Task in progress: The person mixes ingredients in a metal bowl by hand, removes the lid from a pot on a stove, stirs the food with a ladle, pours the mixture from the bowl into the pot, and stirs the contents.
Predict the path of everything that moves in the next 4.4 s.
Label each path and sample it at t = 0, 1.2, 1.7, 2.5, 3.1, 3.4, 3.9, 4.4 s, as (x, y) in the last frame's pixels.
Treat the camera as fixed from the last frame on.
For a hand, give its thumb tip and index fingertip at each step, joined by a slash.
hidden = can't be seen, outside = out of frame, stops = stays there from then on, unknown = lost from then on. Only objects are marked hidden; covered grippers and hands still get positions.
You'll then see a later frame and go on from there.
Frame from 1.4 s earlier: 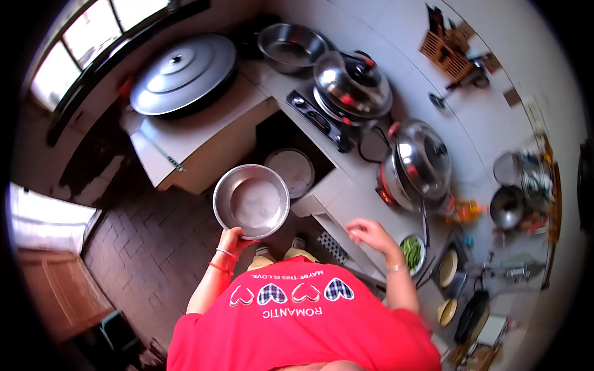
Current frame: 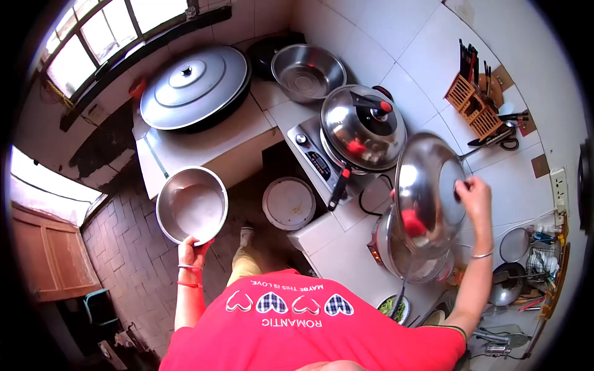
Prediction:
stainless steel mixing bowl: (192, 206) (172, 142) (238, 129) (413, 182) (446, 206) (446, 205) (470, 222) (468, 210)
domed steel pot lid with black knob: (432, 193) (304, 65) stops
long-handled metal ladle: (406, 280) (406, 280) (406, 280) (424, 252) (417, 279) (429, 268) (414, 271) (432, 264)
left hand: (196, 238)/(199, 231) (167, 169)/(172, 166) (214, 157)/(221, 157) (382, 192)/(386, 193) (428, 206)/(432, 202) (429, 199)/(435, 194) (454, 200)/(476, 190) (449, 197)/(466, 180)
right hand: (458, 182)/(466, 186) (306, 53)/(311, 51) (448, 234)/(451, 233) (425, 273)/(425, 269) (425, 307)/(424, 303) (431, 293)/(429, 292) (419, 295)/(415, 297) (430, 288)/(427, 288)

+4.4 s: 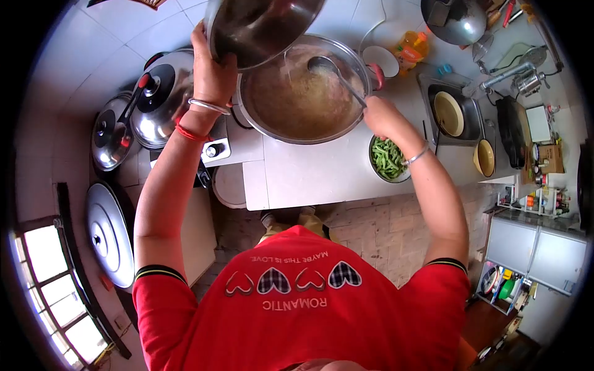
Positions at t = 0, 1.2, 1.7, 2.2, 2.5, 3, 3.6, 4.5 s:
stainless steel mixing bowl: (265, 25) (147, 224) (149, 224) (147, 227) (146, 230) (147, 237) (151, 233) (157, 231)
long-handled metal ladle: (350, 87) (334, 83) (339, 126) (312, 128) (324, 102) (340, 79) (296, 140) (315, 130)
left hand: (226, 54)/(210, 23) (167, 255)/(168, 254) (168, 250)/(170, 245) (167, 253)/(168, 248) (168, 255)/(168, 249) (171, 260)/(171, 253) (172, 256)/(173, 253) (173, 255)/(175, 247)
right hand: (371, 113)/(370, 117) (365, 108)/(365, 102) (357, 135)/(355, 139) (345, 139)/(336, 144) (357, 123)/(352, 126) (363, 102)/(364, 97) (330, 148)/(321, 151) (334, 154)/(341, 148)

